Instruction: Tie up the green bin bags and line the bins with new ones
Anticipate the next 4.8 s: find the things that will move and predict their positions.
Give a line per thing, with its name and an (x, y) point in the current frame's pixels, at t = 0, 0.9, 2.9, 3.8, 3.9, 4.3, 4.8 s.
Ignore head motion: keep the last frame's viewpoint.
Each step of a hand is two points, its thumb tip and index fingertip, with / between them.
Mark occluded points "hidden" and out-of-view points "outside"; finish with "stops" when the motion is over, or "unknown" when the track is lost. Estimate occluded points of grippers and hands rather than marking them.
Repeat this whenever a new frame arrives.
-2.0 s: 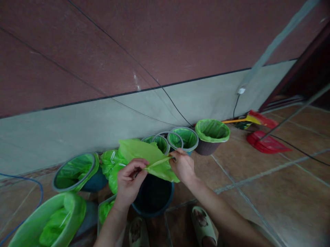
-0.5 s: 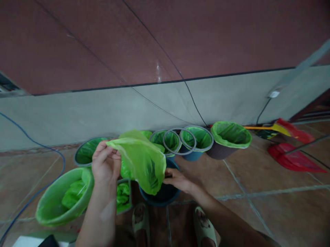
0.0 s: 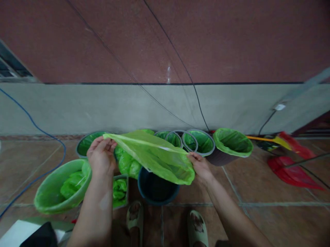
green plastic bin bag: (154, 156) (155, 155) (159, 184) (166, 183) (167, 186) (169, 188) (164, 183)
left hand: (110, 139)/(106, 139) (108, 140)/(104, 140) (134, 184)/(134, 169) (125, 173)/(121, 168) (121, 172)/(118, 167) (113, 174)/(108, 160) (110, 178)/(111, 173)
right hand: (186, 155)/(187, 157) (205, 162)/(201, 156) (192, 161)/(176, 171) (202, 163)/(200, 153) (205, 161)/(206, 151) (209, 164)/(203, 154) (205, 170)/(201, 169)

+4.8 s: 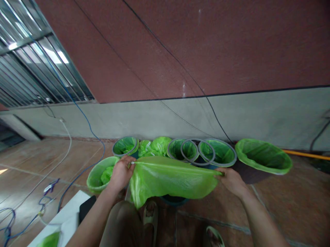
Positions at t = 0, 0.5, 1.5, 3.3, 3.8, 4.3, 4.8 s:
left hand: (136, 165)/(137, 162) (130, 157)/(126, 160) unknown
right hand: (215, 176)/(212, 174) (222, 159)/(219, 162) (201, 165)/(202, 163) (182, 182)/(180, 178) unknown

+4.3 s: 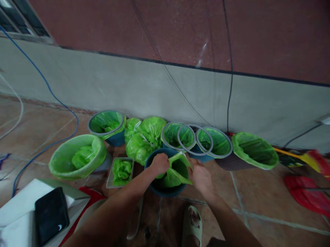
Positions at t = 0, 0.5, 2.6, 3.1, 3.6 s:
green plastic bin bag: (175, 172) (173, 173) (172, 174) (168, 172) (168, 174)
left hand: (167, 160)/(166, 164) (163, 152)/(158, 155) (169, 166)/(169, 164) (144, 152)/(145, 153) (155, 156)/(153, 155)
right hand: (188, 170)/(187, 162) (186, 193)/(182, 195) (178, 179)/(178, 170) (197, 163)/(196, 167) (190, 165)/(191, 161)

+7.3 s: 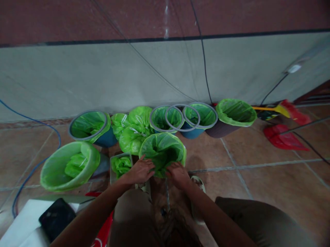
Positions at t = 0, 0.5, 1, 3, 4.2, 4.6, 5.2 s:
green plastic bin bag: (163, 154) (164, 154) (163, 153) (163, 156) (166, 159) stops
left hand: (152, 173)/(154, 171) (148, 168)/(149, 171) (152, 178)/(158, 177) unknown
right hand: (167, 173)/(167, 172) (173, 173)/(173, 172) (173, 176)/(168, 175) (186, 163)/(177, 159) (163, 187)/(158, 175) (181, 184)/(178, 181) (180, 188)/(174, 176)

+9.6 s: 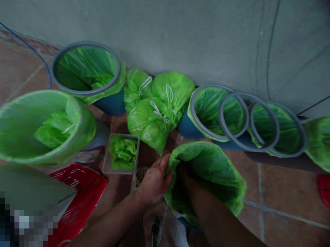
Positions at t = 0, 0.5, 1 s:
green plastic bin bag: (205, 183) (205, 186) (198, 180)
left hand: (170, 173)/(172, 154) (170, 171)/(172, 154) (170, 169)/(156, 147)

